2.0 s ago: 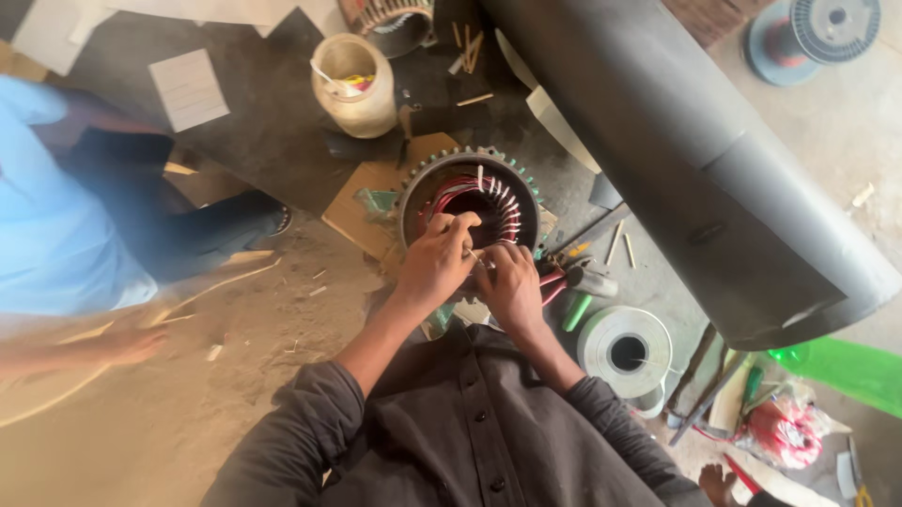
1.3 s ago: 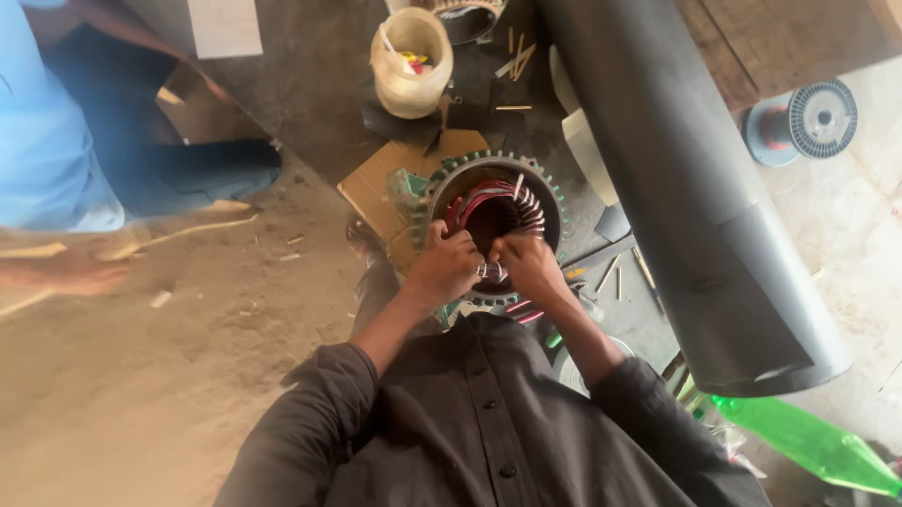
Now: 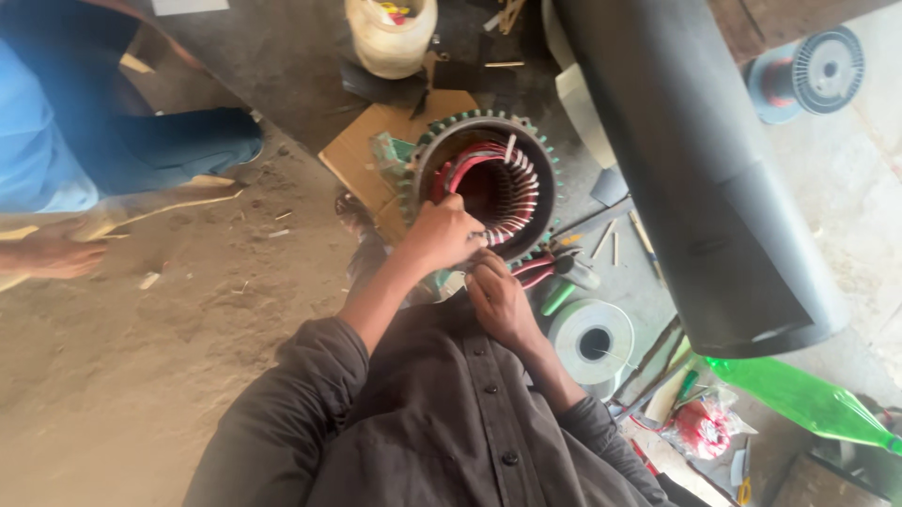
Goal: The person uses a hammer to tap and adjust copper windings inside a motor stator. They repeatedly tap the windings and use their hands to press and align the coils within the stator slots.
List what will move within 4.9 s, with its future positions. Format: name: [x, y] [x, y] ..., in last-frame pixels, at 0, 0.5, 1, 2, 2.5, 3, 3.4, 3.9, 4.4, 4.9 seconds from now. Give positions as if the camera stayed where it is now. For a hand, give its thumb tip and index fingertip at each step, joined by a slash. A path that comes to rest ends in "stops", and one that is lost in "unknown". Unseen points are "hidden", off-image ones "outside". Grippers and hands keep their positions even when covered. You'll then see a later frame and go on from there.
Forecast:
white binding string: [476, 246] [484, 260] [488, 258] [492, 251] [497, 235] [494, 233] [498, 241] [491, 226] [495, 227] [483, 243]
left hand: [483, 243]/[480, 234] [493, 243]/[487, 226] [492, 240]/[467, 190] [494, 243]/[470, 187] [495, 242]/[471, 186] [492, 242]/[479, 187] [491, 240]/[482, 232] [488, 242]/[486, 230] stops
right hand: [468, 281]/[471, 282] [510, 218]/[509, 218] [488, 229]/[501, 230] [494, 206]/[485, 212] [493, 200]/[502, 218] [508, 205]/[513, 232] [512, 211]/[497, 224] [487, 176]/[482, 189] [509, 166]/[522, 182] [489, 260]/[494, 270]

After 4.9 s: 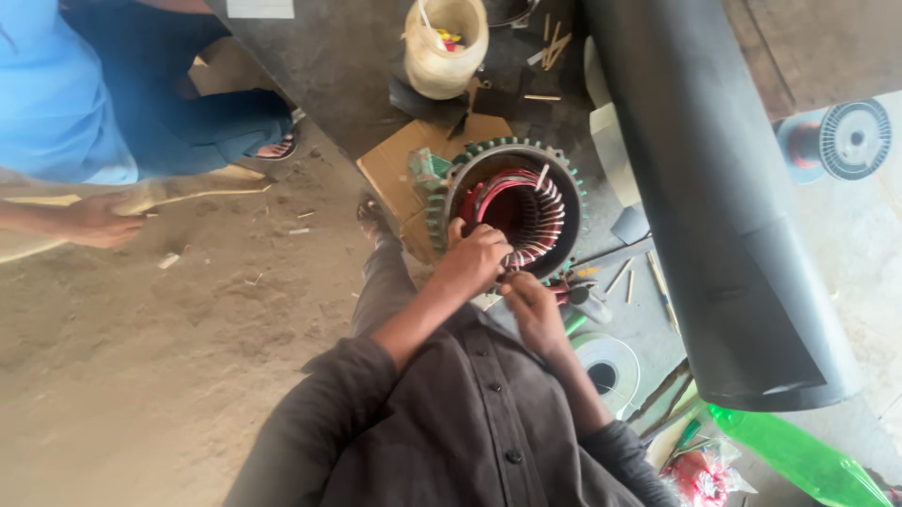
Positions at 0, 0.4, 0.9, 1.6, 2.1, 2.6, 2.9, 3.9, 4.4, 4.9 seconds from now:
green motor stator with copper windings: [512, 214] [512, 214] [512, 214] [512, 214] [512, 214] [512, 214] [512, 214] [499, 214] [500, 224] [495, 231]
white binding string: [503, 270] [511, 272] [514, 281] [519, 255] [527, 255] [525, 256] [523, 249] [518, 280] [552, 255] [552, 255]
left hand: [502, 268]/[510, 253] [517, 261]/[506, 260] [520, 264]/[505, 207] [524, 264]/[500, 202] [522, 264]/[502, 203] [515, 270]/[505, 261] [517, 264]/[510, 254] [506, 259]/[417, 195] [511, 260]/[419, 198] [500, 290]/[419, 219]
right hand: [507, 288]/[511, 298] [503, 323]/[506, 313] [527, 244]/[537, 244] [519, 237]/[531, 236] [527, 220]/[529, 215] [539, 266]/[540, 275] [545, 213]/[547, 230] [505, 330]/[506, 329] [606, 244]/[597, 236] [541, 184]/[541, 195]

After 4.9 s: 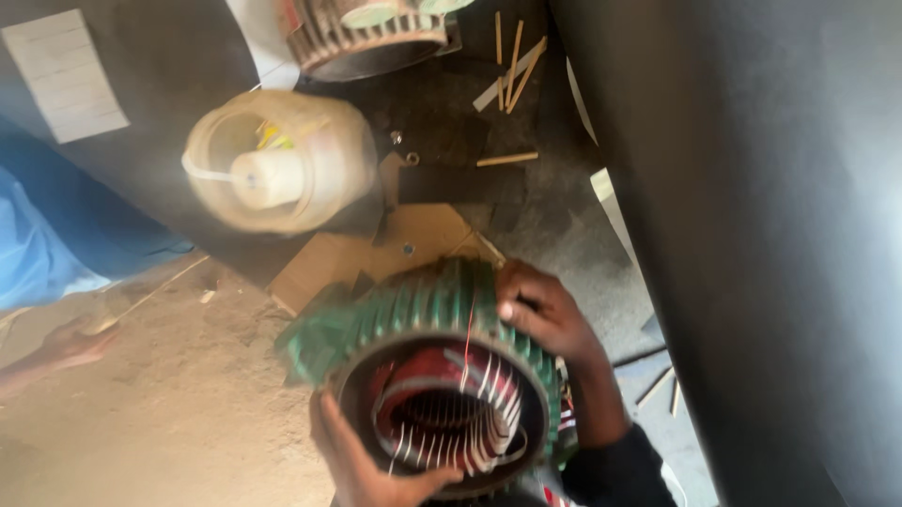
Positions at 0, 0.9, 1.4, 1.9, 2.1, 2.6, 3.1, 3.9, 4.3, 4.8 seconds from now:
green motor stator with copper windings: [440, 387] [455, 400] stops
white binding string: [510, 448] [420, 486] [415, 452] [388, 480] [402, 458] [394, 465] [405, 458] [400, 464] [444, 433] [432, 452]
left hand: [450, 472]/[324, 398] [408, 446]/[443, 356] [416, 437]/[429, 409] [432, 436]/[448, 408] [430, 443]/[436, 403] [424, 451]/[425, 408] [419, 455]/[418, 418] [421, 454]/[421, 415] [418, 453]/[420, 420] [423, 439]/[426, 434]
right hand: [504, 314]/[512, 316] [450, 496]/[460, 490] [422, 451]/[433, 437] [412, 496]/[418, 476] [452, 410]/[460, 416] [420, 424]/[435, 427] [504, 375]/[512, 377] [426, 408]/[439, 422] [496, 390]/[494, 386] [441, 447]/[427, 446]

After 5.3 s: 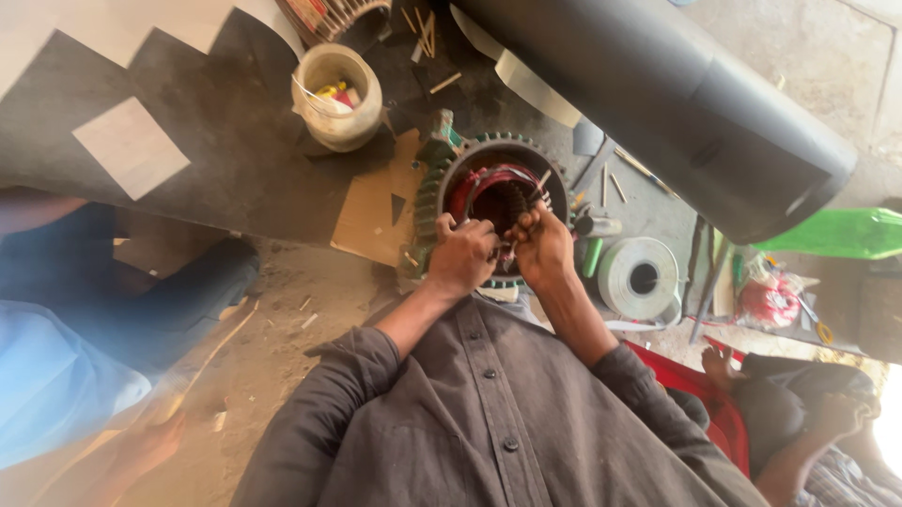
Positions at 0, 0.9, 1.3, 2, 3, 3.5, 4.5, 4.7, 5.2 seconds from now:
mallet with green handle: [596, 237] [603, 232] [556, 298] [515, 297] [520, 279] [615, 271] [524, 229] [576, 182] [529, 214]
white binding string: [506, 246] [496, 256] [503, 250] [511, 246] [511, 239] [515, 252] [524, 276] [528, 273] [531, 278]
left hand: [496, 255]/[496, 248] [480, 233]/[471, 233] [487, 237]/[475, 228] [497, 235]/[485, 231] [505, 231]/[497, 229] [521, 289]/[514, 267] [554, 339]/[534, 283] [555, 340]/[535, 284] [570, 366]/[540, 293]
right hand: [539, 203]/[534, 218] [588, 224]/[608, 228] [545, 303]/[545, 292] [508, 306]/[509, 297] [513, 295]/[516, 295] [598, 290]/[583, 293] [530, 234]/[541, 258] [548, 206]/[547, 233] [531, 252]/[535, 249]

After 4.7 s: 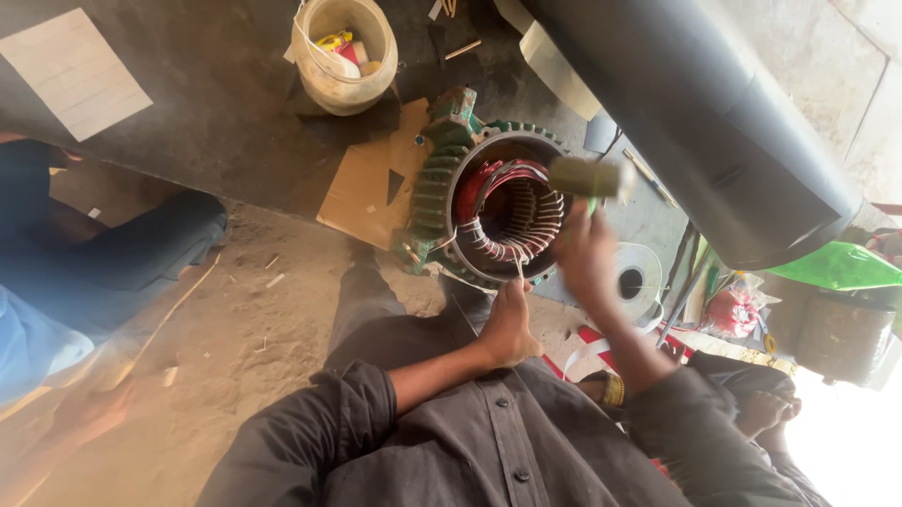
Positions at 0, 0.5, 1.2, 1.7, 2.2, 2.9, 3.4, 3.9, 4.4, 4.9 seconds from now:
mallet with green handle: [591, 189] [530, 211] [544, 236] [553, 241] [559, 232] [520, 268] [578, 292] [532, 305] [532, 266] [510, 263]
white binding string: [520, 270] [522, 276] [519, 283] [516, 288] [511, 295] [509, 305] [508, 311] [511, 302] [515, 294] [515, 288]
left hand: [539, 343]/[526, 283] [550, 370]/[529, 292] [532, 394]/[542, 332] [539, 379]/[521, 304] [531, 381]/[519, 313] [515, 412]/[518, 347] [520, 394]/[513, 327] [511, 385]/[511, 319] [518, 371]/[519, 305] [519, 373]/[511, 301]
right hand: [557, 211]/[550, 236] [527, 251]/[530, 246] [542, 239]/[532, 245] [547, 267]/[541, 271] [544, 250]/[541, 259] [523, 307]/[528, 276] [539, 311]/[529, 322] [523, 319]/[526, 296] [535, 296]/[542, 289] [531, 288]/[531, 281]

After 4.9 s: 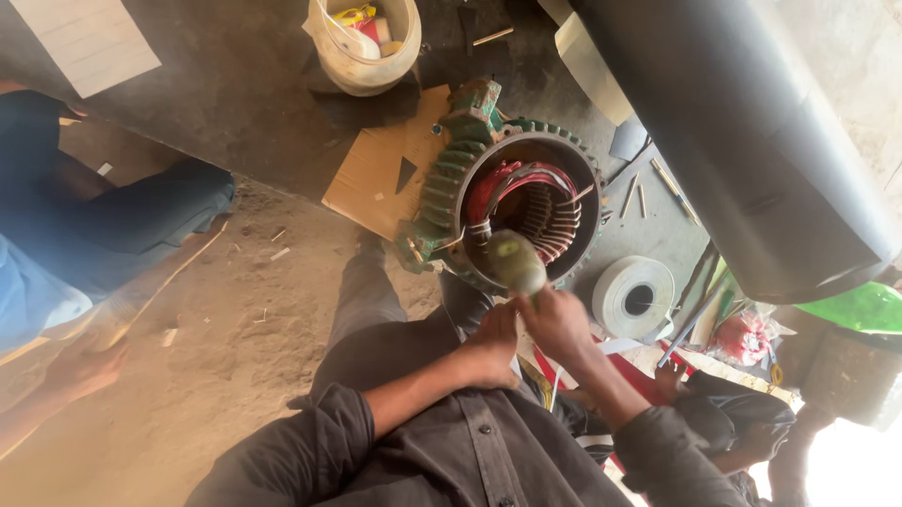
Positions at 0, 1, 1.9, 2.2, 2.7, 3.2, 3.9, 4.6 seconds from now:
mallet with green handle: [519, 268] [576, 224] [657, 223] [622, 216] [629, 196] stops
white binding string: [520, 293] [520, 283] [506, 276] [501, 291] [516, 289] [505, 228] hidden hidden
left hand: [515, 380]/[515, 305] [512, 371]/[516, 299] [526, 357]/[498, 290] [512, 369]/[506, 342] [544, 357]/[537, 319] [479, 324]/[468, 309] [494, 202]/[509, 136] [491, 191]/[486, 142]
right hand: [537, 296]/[538, 289] [558, 245]/[554, 252] [639, 223]/[629, 244] [607, 221]/[622, 229] [498, 237]/[485, 253] [537, 214]/[517, 218] [525, 161]/[528, 200] [500, 180]/[509, 222]

